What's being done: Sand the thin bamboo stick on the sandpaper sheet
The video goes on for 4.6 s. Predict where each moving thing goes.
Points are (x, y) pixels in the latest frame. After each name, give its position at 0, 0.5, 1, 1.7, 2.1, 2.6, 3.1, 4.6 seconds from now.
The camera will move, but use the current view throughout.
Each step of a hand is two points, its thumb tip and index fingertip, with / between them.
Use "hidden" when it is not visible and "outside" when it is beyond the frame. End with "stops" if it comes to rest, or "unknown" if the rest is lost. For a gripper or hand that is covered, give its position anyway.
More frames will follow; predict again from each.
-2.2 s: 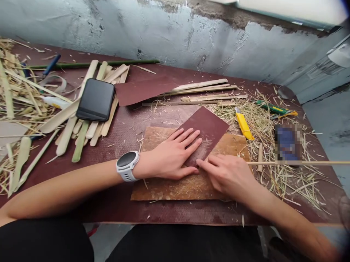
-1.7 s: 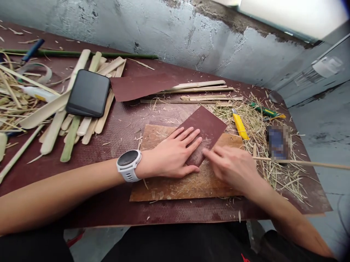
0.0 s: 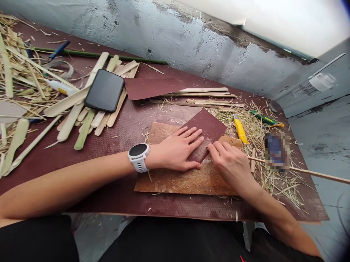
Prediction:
thin bamboo stick: (279, 165) (276, 164) (268, 175) (280, 178) (269, 176) (271, 185) (277, 176) (274, 179)
right hand: (215, 154)/(212, 156) (209, 159)/(202, 157) (210, 160)/(197, 154) (212, 155)/(202, 147) (208, 158)/(197, 152) (208, 158)/(198, 153) (211, 151)/(203, 148) (209, 157)/(201, 155)

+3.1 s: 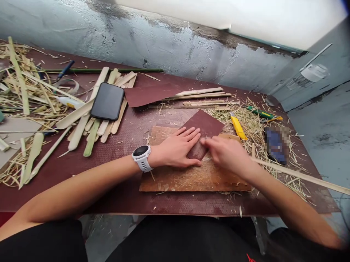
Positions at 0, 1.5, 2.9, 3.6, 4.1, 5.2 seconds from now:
thin bamboo stick: (275, 167) (272, 169) (275, 166) (281, 160) (280, 171) (272, 172)
worn maroon sandpaper sheet: (197, 135) (198, 136) (198, 135) (198, 135) (189, 137) (181, 133)
left hand: (202, 165)/(201, 134) (202, 165)/(201, 135) (201, 166)/(202, 135) (201, 167)/(201, 134) (194, 153)/(192, 142) (194, 160)/(198, 139)
right hand: (210, 148)/(203, 146) (209, 154)/(201, 153) (208, 153)/(201, 152) (211, 146)/(206, 144) (217, 142)/(208, 137) (209, 151)/(201, 145)

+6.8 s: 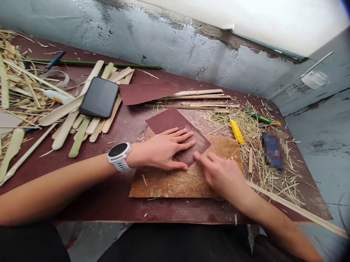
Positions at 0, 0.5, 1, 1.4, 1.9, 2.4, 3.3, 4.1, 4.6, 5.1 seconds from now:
thin bamboo stick: (271, 195) (275, 183) (273, 182) (273, 182) (279, 174) (276, 176) (285, 180) (277, 190) (278, 185) (267, 184)
right hand: (209, 161)/(199, 151) (212, 156)/(203, 147) (208, 159)/(198, 149) (211, 159)/(199, 148) (215, 156)/(203, 146) (213, 160)/(200, 152) (215, 153)/(206, 146) (208, 159)/(197, 154) (208, 155)/(198, 149) (203, 164)/(190, 156)

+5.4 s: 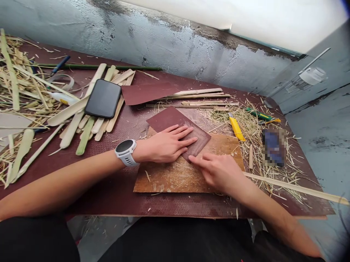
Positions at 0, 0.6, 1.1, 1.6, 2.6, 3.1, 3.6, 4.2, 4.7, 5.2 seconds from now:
thin bamboo stick: (268, 180) (268, 175) (268, 169) (254, 158) (259, 157) (260, 153) (263, 151) (256, 151) (270, 145) (267, 145)
worn maroon sandpaper sheet: (178, 133) (179, 133) (184, 140) (184, 140) (184, 140) (184, 140) (184, 140) (184, 140) (189, 141) (191, 145)
left hand: (185, 151)/(196, 141) (188, 151)/(196, 136) (187, 157)/(197, 144) (201, 157)/(202, 154) (198, 144)/(199, 139) (197, 142)/(199, 138) (198, 143)/(198, 140) (194, 150)/(195, 138) (189, 158)/(190, 136) (173, 150)/(195, 143)
right hand: (205, 164)/(191, 155) (207, 154)/(195, 146) (217, 144)/(205, 136) (210, 156)/(204, 153) (215, 147)/(212, 138) (217, 143)/(217, 136) (215, 144)/(214, 135) (215, 147)/(202, 137) (211, 146)/(209, 145) (209, 148)/(203, 142)

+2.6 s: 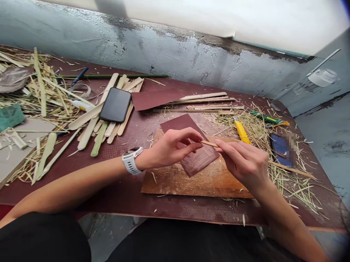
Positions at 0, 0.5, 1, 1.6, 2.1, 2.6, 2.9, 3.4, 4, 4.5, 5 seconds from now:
thin bamboo stick: (262, 161) (264, 157) (267, 155) (260, 156) (275, 149) (272, 149) (272, 154) (272, 156) (274, 165) (274, 172) (275, 171)
worn maroon sandpaper sheet: (189, 143) (189, 143) (189, 143) (188, 144) (193, 145) (195, 148) (196, 145) stops
left hand: (202, 147)/(203, 143) (201, 146)/(202, 142) (202, 147)/(202, 143) (199, 154)/(199, 142) (194, 161)/(194, 139) (178, 153)/(199, 147) (186, 152)/(196, 147) (193, 158)/(197, 140) unknown
right hand: (219, 151)/(216, 142) (221, 147)/(220, 140) (219, 147)/(217, 139) (219, 151)/(206, 141) (215, 150)/(213, 149) (213, 151)/(207, 145) (214, 151)/(207, 145) (211, 151)/(207, 147) (211, 156)/(202, 149) (210, 157)/(201, 150) (213, 155)/(204, 147)

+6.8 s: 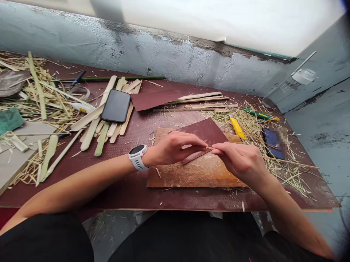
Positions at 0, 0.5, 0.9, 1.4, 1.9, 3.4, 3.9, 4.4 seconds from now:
thin bamboo stick: (264, 158) (260, 155) (265, 157) (265, 149) (263, 152) (252, 161) (249, 154) (269, 146)
left hand: (203, 151)/(209, 149) (206, 154)/(211, 150) (205, 149)/(207, 147) (201, 136)/(201, 134) (203, 141)/(203, 140) (202, 148)/(199, 151) (203, 152)/(202, 155) (199, 157)/(193, 140)
right hand: (214, 153)/(214, 150) (215, 152)/(213, 149) (213, 150)/(209, 147) (229, 144)/(224, 136) (233, 146)/(228, 142) (224, 154)/(232, 163) (211, 152)/(205, 150) (217, 144)/(209, 141)

